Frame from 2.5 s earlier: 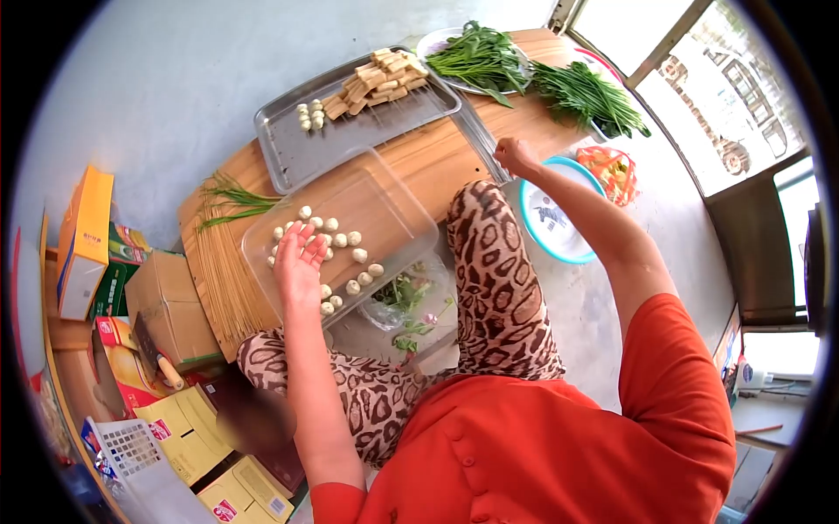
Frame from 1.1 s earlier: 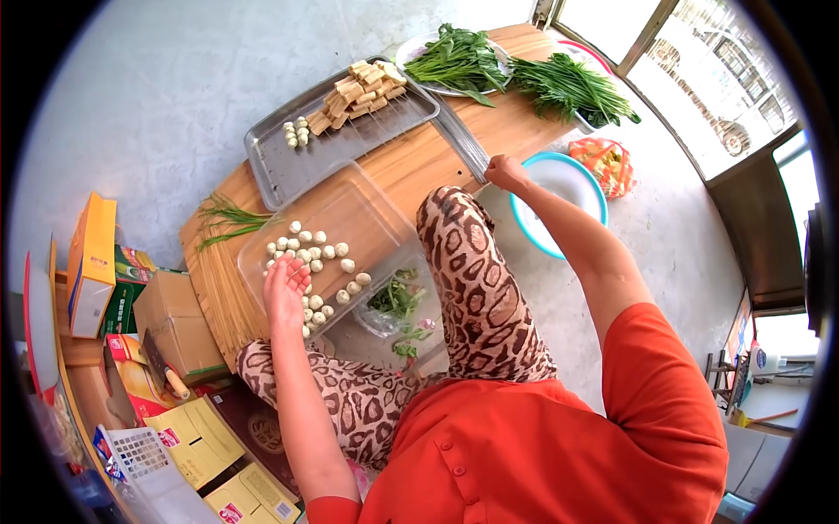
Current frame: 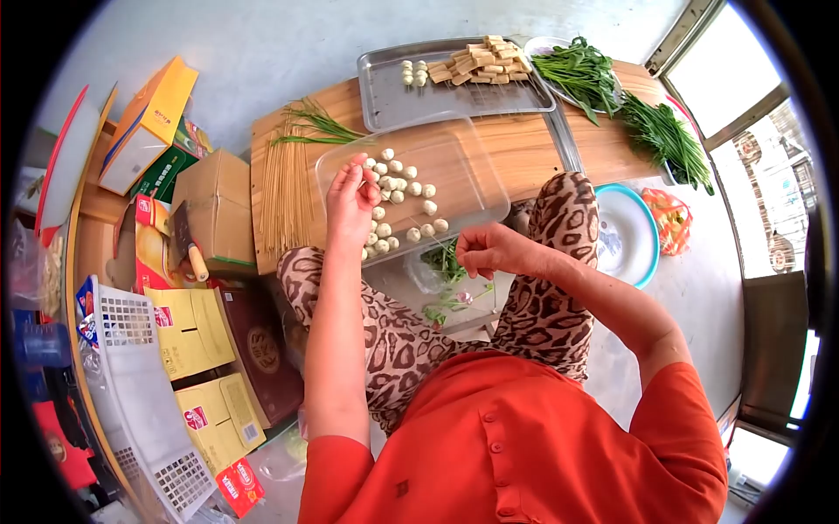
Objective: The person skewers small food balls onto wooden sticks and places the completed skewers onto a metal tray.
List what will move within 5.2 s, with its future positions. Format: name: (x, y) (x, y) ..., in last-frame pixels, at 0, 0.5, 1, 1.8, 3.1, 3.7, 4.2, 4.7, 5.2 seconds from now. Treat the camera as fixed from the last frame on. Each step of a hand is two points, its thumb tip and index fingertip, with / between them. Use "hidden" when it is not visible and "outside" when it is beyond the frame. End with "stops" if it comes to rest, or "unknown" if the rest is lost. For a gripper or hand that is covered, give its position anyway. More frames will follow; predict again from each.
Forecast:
thin skewer: (417, 216) (421, 182) (436, 158) (413, 191) (417, 187) (416, 188) (406, 186) stops
small white food ball: (429, 207) (429, 207) (410, 194) (376, 171) (385, 167) (386, 166) (375, 162) stops
left hand: (355, 166)/(365, 156) (403, 182)/(407, 175) (419, 219)/(428, 206) (369, 168)/(371, 165) (376, 167)/(378, 162) (380, 168)/(380, 162) (366, 163)/(370, 161) stops
right hand: (462, 257)/(465, 261) (442, 189)/(437, 196) (460, 176)/(451, 182) (439, 206)/(430, 213) (439, 204)/(431, 210) stops

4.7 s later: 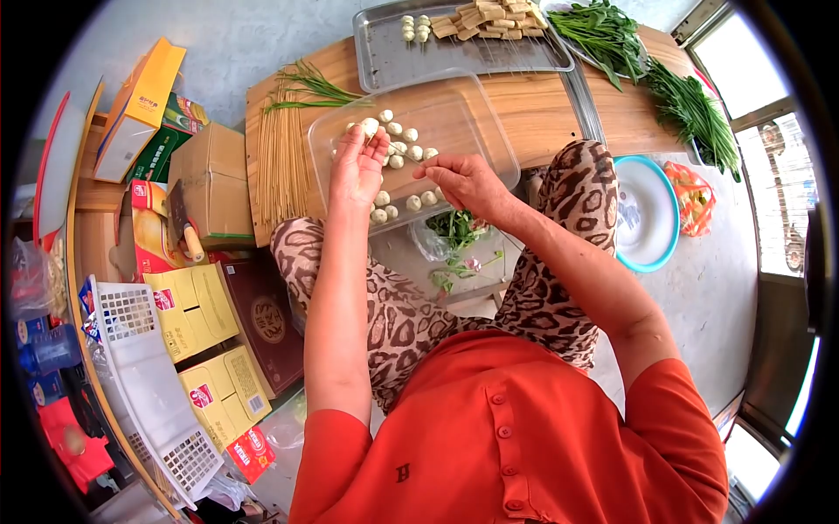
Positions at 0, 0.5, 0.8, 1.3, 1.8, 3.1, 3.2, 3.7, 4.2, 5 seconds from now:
thin skewer: (400, 155) (400, 154) (402, 154) (416, 139) (428, 132) (410, 154) stops
small white food ball: (370, 127) (372, 127) (376, 128) (419, 141) (426, 127) (418, 157) (418, 157) (417, 159) stops
small white food ball: (413, 203) (413, 203) (413, 203) (413, 203) (413, 203) (373, 131) stops
left hand: (356, 128)/(361, 127) (357, 129)/(363, 125) (365, 129)/(363, 124) (404, 140)/(401, 129) (415, 159)/(411, 158) (357, 130)/(363, 129) stops
right hand: (431, 172)/(422, 180) (431, 172)/(422, 180) (433, 171)/(422, 179) (432, 159)/(423, 169) (441, 151)/(435, 161) (441, 176)/(433, 185) stops

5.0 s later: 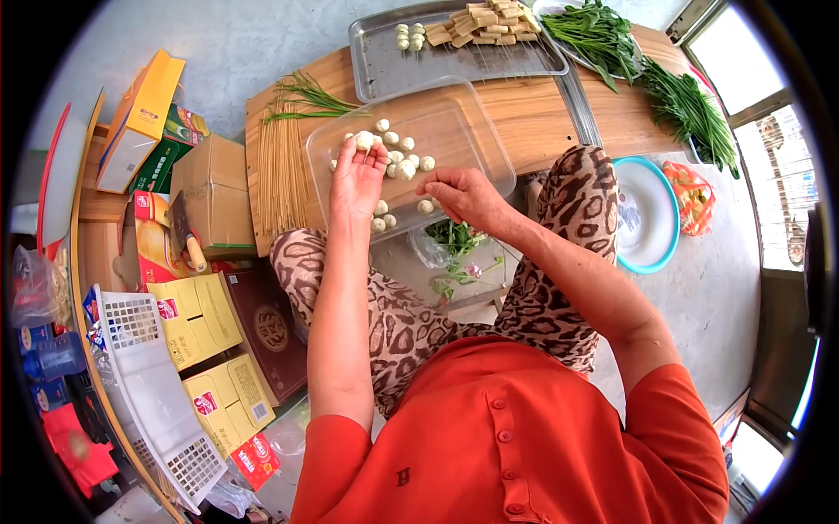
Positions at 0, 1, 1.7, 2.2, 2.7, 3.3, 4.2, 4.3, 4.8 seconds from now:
thin skewer: (399, 165) (404, 153) (424, 139) (406, 169) (407, 167) (407, 167) (403, 162) (404, 162) (395, 158)
small white food ball: (405, 169) (407, 155) (428, 141) (412, 174) (413, 171) (415, 172) (411, 169) (411, 168) (400, 163)
small white food ball: (363, 140) (393, 141) (418, 130) (396, 164) (397, 160) (399, 160) (396, 157) (396, 157) (386, 152)
small white food ball: (425, 207) (425, 207) (394, 171) (371, 145) stops
left hand: (349, 140)/(358, 138) (377, 143)/(389, 136) (408, 165)/(406, 162) (357, 143)/(360, 141) (357, 143)/(361, 140) (365, 144)/(359, 140) (372, 144)/(366, 138) (373, 143)/(368, 138) (358, 142)/(378, 138)
right hand: (430, 187)/(424, 196) (431, 171)/(424, 179) (449, 162)/(441, 171) (437, 191)/(432, 199) (437, 188)/(433, 197) (439, 191)/(434, 199) (435, 188)/(431, 194) (435, 189)/(430, 194) (422, 180)/(418, 186)

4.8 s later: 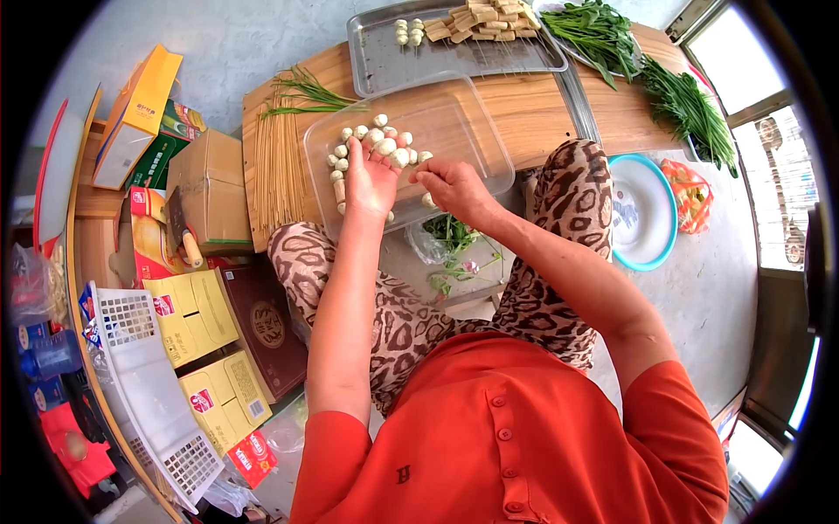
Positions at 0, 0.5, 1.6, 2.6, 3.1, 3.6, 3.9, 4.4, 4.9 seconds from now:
thin skewer: (393, 152) (379, 165) (415, 124) (401, 165) (400, 161) (399, 161) stops
small white food ball: (399, 157) (384, 169) (421, 132) (423, 178) (421, 174) stops
small white food ball: (385, 145) (370, 158) (410, 118) (407, 168) (405, 163) stops
small white food ball: (375, 136) (361, 144) (401, 105) (394, 158) (392, 152) stops
small white food ball: (427, 199) (427, 199) (427, 199) (363, 140) (364, 135) (366, 137) (367, 137) (373, 137) (374, 136)
left hand: (356, 136)/(377, 132) (349, 140)/(371, 135) (411, 158)/(414, 159) (349, 140)/(356, 138) (351, 138)/(360, 135) (353, 138)/(364, 133) (354, 139)/(364, 133) (359, 139)/(369, 134) (365, 137)/(371, 132)
right hand: (421, 175)/(416, 181) (408, 192)/(403, 193) (429, 148)/(424, 157) (442, 194)/(434, 203) (440, 190)/(432, 200) (437, 191)/(430, 201) (436, 192)/(429, 200) (436, 191)/(429, 199) (435, 188)/(428, 193)

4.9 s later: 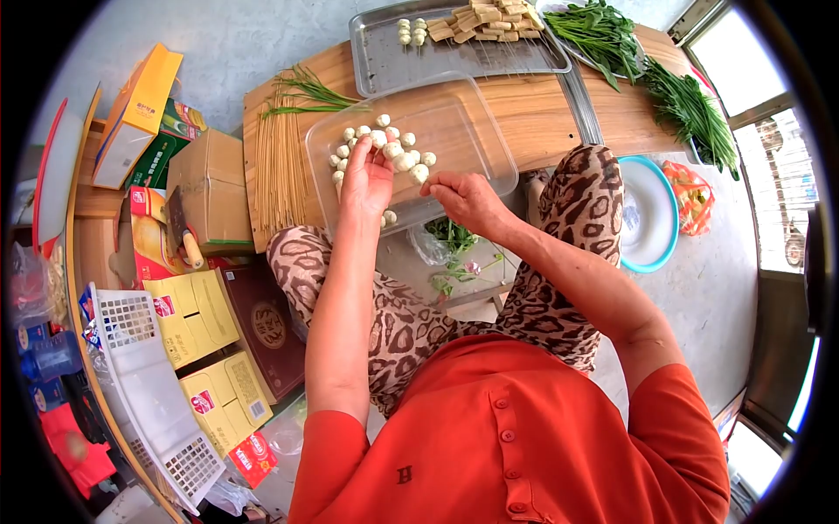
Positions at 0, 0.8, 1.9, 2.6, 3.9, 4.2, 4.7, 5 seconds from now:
thin skewer: (399, 157) (393, 139) (393, 137) (391, 150) (389, 157) (388, 156) (377, 160) (370, 175)
small white food ball: (418, 173) (405, 153) (408, 154) (407, 164) (407, 173) (406, 172) (381, 164) (362, 170)
small white food ball: (404, 161) (392, 140) (394, 141) (391, 154) (386, 162) (386, 160) (359, 154) (339, 161)
small white food ball: (392, 149) (382, 128) (380, 127) (379, 140) (371, 150) (372, 147) (343, 144) (325, 148)
small white food ball: (378, 138) (366, 115) (365, 116) (355, 130) (345, 138) (346, 136) (315, 139) (295, 141)
left hand: (367, 138)/(373, 133) (386, 139)/(402, 132) (377, 137)/(401, 133) (371, 137)/(388, 134) (340, 135)/(356, 123) (344, 136)/(359, 122) (319, 138)/(332, 121) (295, 143)/(308, 121)
right hand: (438, 190)/(431, 195) (418, 172)/(417, 175) (421, 171)/(420, 176) (421, 180)/(418, 185) (419, 188)/(417, 194) (418, 185)/(416, 194) (413, 185)/(411, 194) (423, 217)/(415, 214)

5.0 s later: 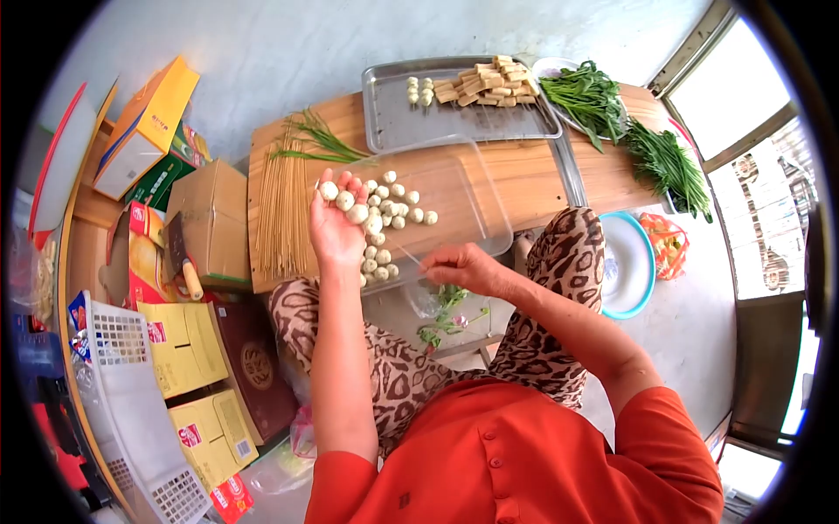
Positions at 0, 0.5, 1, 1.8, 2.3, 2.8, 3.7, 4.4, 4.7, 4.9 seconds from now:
thin skewer: (376, 229) (419, 137) (427, 104) (417, 104) stops
small white food ball: (372, 224) (413, 131) (425, 99) (414, 98) stops
small white food ball: (357, 214) (402, 120) (419, 89) hidden hidden hidden hidden hidden hidden hidden
small white food ball: (345, 200) (394, 110) (417, 82) hidden hidden hidden hidden hidden hidden hidden
small white food ball: (328, 191) (384, 103) (414, 75) hidden hidden hidden hidden hidden hidden hidden
thin skewer: hidden hidden hidden hidden hidden (578, 180) (408, 278) (421, 211) stops
left hand: (316, 191)/(329, 171) (315, 194)/(330, 182) (336, 179)/(359, 172) (368, 189)/(382, 183) (344, 196)/(357, 191) (363, 208)/(373, 206) (347, 209)/(357, 202) (392, 211)/(391, 202) (398, 223)/(401, 208) (393, 196)/(390, 190)
right hand: (431, 272)/(423, 269) (444, 178)/(440, 179) (425, 118)/(426, 121) (585, 176)/(582, 177) (590, 213)/(592, 212) (590, 207)/(590, 209) (451, 315)/(453, 319) (450, 214)/(439, 219) (452, 217)/(443, 223) (452, 222)/(440, 231)

